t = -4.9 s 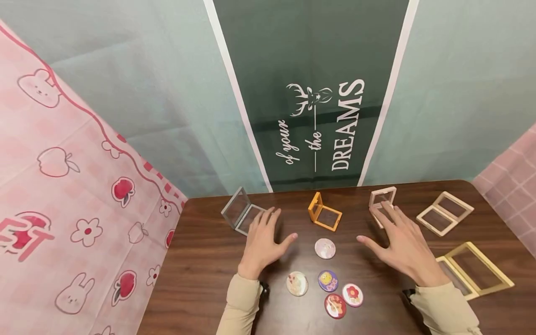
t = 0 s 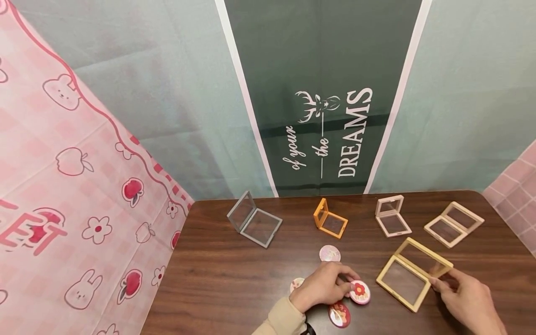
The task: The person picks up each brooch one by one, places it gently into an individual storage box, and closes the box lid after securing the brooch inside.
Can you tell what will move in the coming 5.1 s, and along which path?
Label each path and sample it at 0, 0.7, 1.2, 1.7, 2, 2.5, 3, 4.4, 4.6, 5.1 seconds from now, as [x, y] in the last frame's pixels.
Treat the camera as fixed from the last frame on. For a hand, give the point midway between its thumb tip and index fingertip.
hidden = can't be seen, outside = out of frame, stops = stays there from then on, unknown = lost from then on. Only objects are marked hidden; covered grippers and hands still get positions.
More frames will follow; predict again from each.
large yellow hinged display box: [413, 274] [392, 272] [384, 276] [382, 284] [386, 284] [389, 285] [390, 286] [393, 290] stops
round white brooch with red flower: [359, 292] [361, 288] [363, 284] [370, 285] [360, 281] [350, 276] stops
round pale pink brooch: [330, 255] [330, 255] [330, 255] [330, 255] [330, 255] [330, 255] [330, 255] [335, 259] [341, 264] [361, 280]
left hand: [363, 288] [365, 285] [368, 281] [374, 281] [363, 275] [352, 270] [352, 270] [337, 255] [342, 259] [363, 274]
right hand: [444, 280] [420, 275] [411, 279] [411, 285] [414, 285] [416, 286] [417, 286] [422, 293] stops

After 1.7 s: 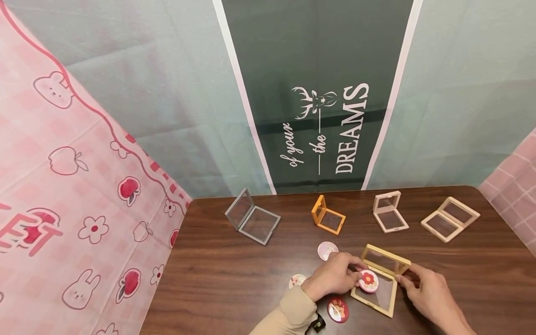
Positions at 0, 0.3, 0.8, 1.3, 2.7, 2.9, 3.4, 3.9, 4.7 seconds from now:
large yellow hinged display box: [379, 279] [383, 280] [386, 280] [387, 281] [390, 285] [390, 286] [391, 287] [391, 287] [392, 291]
round white brooch with red flower: [368, 281] [358, 277] [347, 272] [349, 273] [346, 269] stops
round pale pink brooch: [327, 250] [327, 250] [327, 250] [327, 250] [333, 256] [339, 260] [359, 276] [377, 291] [385, 297]
left hand: [371, 277] [360, 271] [350, 266] [350, 266] [335, 251] [340, 255] [360, 270] [381, 283] [391, 290]
right hand: [408, 280] [411, 280] [413, 281] [414, 281] [419, 288] [420, 289] [420, 285] [435, 273] [434, 277]

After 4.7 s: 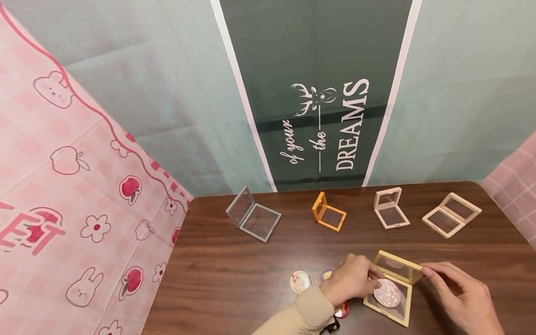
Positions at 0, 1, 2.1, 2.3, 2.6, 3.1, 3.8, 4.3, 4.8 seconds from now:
large yellow hinged display box: [393, 288] [395, 291] [394, 296] stops
left hand: [392, 286] [387, 293] [375, 309] [380, 313] stops
right hand: [435, 273] [438, 274] [435, 290] [434, 295] [430, 302] [425, 318] [410, 334] outside outside

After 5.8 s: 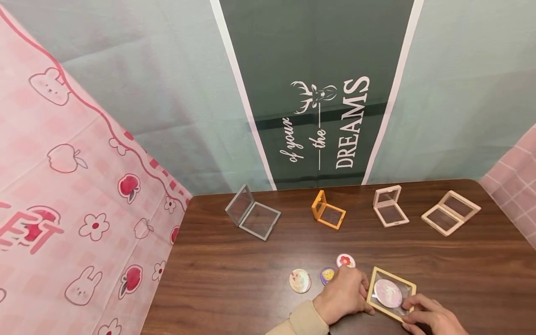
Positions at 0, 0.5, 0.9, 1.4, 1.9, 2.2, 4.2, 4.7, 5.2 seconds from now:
left hand: [380, 309] [374, 300] [373, 289] [362, 269] [357, 265] [356, 263] [352, 267] [351, 265] [348, 261]
right hand: [412, 333] [413, 324] [425, 294] [459, 259] [475, 242] [483, 231] unknown

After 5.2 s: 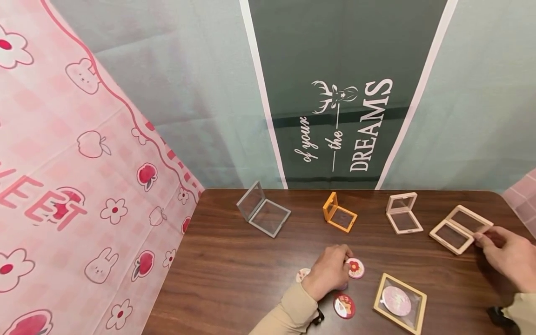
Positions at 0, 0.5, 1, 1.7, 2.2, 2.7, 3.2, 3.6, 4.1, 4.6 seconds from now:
beige hinged display box: [461, 230] [448, 232] [429, 233] [407, 238] [386, 244] [375, 250] [370, 258] [367, 260] stops
round white brooch with red flower: [354, 268] [347, 256] [345, 254] [346, 254] [347, 255] [348, 256] [352, 259] [356, 263] [361, 267] [363, 267]
left hand: [358, 265] [350, 254] [349, 252] [349, 252] [350, 252] [351, 253] [355, 255] [360, 260] stops
right hand: [494, 235] [479, 237] [457, 237] [434, 244] [411, 248] [399, 255] [394, 261] [390, 263] [386, 258] [386, 256]

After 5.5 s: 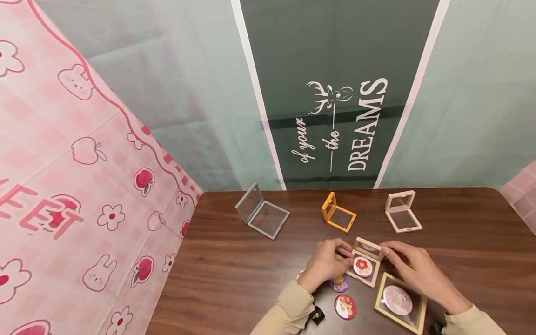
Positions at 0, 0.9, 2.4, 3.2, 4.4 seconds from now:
beige hinged display box: [365, 262] [363, 266] [363, 268] [363, 269] [367, 274]
left hand: [360, 261] [361, 271] [362, 273] [365, 271] [369, 277]
right hand: [389, 252] [387, 261] [379, 286] [379, 290] [382, 296]

